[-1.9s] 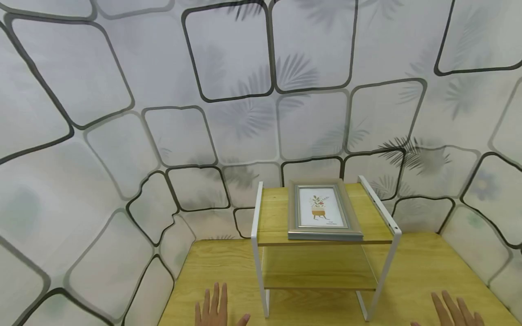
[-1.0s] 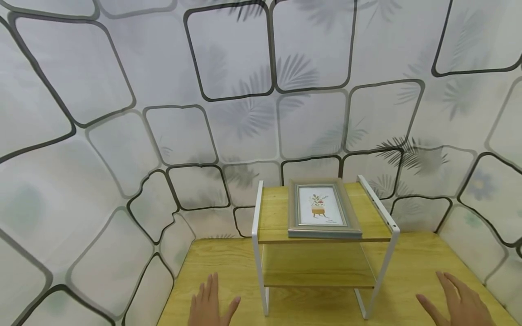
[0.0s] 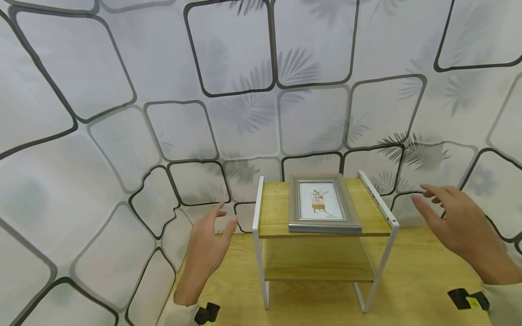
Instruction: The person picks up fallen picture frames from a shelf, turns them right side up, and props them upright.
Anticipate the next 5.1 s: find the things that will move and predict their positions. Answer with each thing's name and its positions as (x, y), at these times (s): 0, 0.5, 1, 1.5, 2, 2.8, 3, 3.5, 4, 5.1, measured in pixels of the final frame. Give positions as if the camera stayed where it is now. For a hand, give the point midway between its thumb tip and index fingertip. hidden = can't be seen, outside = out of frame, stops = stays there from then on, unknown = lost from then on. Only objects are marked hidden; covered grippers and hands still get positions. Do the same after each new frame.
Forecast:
silver picture frame with plant print: (321, 202) (321, 202) (321, 202) (321, 203) (320, 202) (320, 198) (318, 193) (320, 186) (321, 179) (322, 173)
left hand: (231, 210) (266, 197) (291, 204) (297, 219) (295, 219) (297, 216) (296, 212) (296, 203) (293, 189) (293, 186)
right hand: (415, 192) (374, 182) (345, 190) (338, 201) (339, 209) (337, 199) (338, 191) (345, 182) (348, 179) (353, 177)

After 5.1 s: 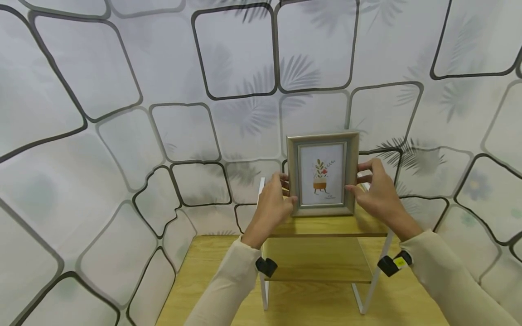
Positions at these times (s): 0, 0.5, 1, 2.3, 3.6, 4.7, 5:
left hand: (293, 187) (294, 189) (294, 190) (295, 196) (310, 206) (325, 210) (327, 209)
right hand: (352, 178) (353, 179) (352, 167) (293, 149) (305, 148) (315, 148) (315, 148)

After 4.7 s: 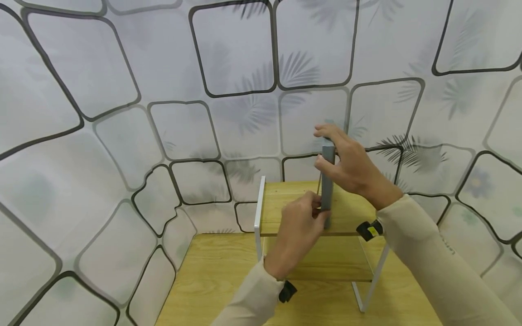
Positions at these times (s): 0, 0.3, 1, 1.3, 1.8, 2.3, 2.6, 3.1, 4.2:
silver picture frame with plant print: (328, 177) (328, 178) (330, 179) (330, 179) (327, 179) (322, 180) (320, 181) (315, 183) (311, 176)
left hand: (326, 207) (328, 206) (318, 204) (307, 203) (301, 201) (294, 199) (291, 200) (289, 203) (314, 188)
right hand: (315, 145) (315, 145) (318, 146) (318, 146) (311, 144) (301, 146) (297, 148) (289, 153) (291, 130)

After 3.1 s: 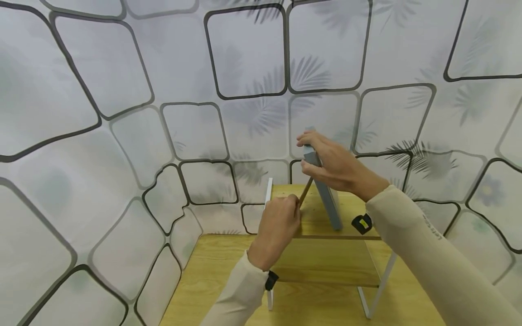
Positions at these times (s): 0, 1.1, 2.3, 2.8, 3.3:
left hand: (298, 205) (324, 190) (308, 191) (300, 183) (299, 181)
right hand: (299, 155) (302, 133) (316, 135) (325, 136) (332, 137)

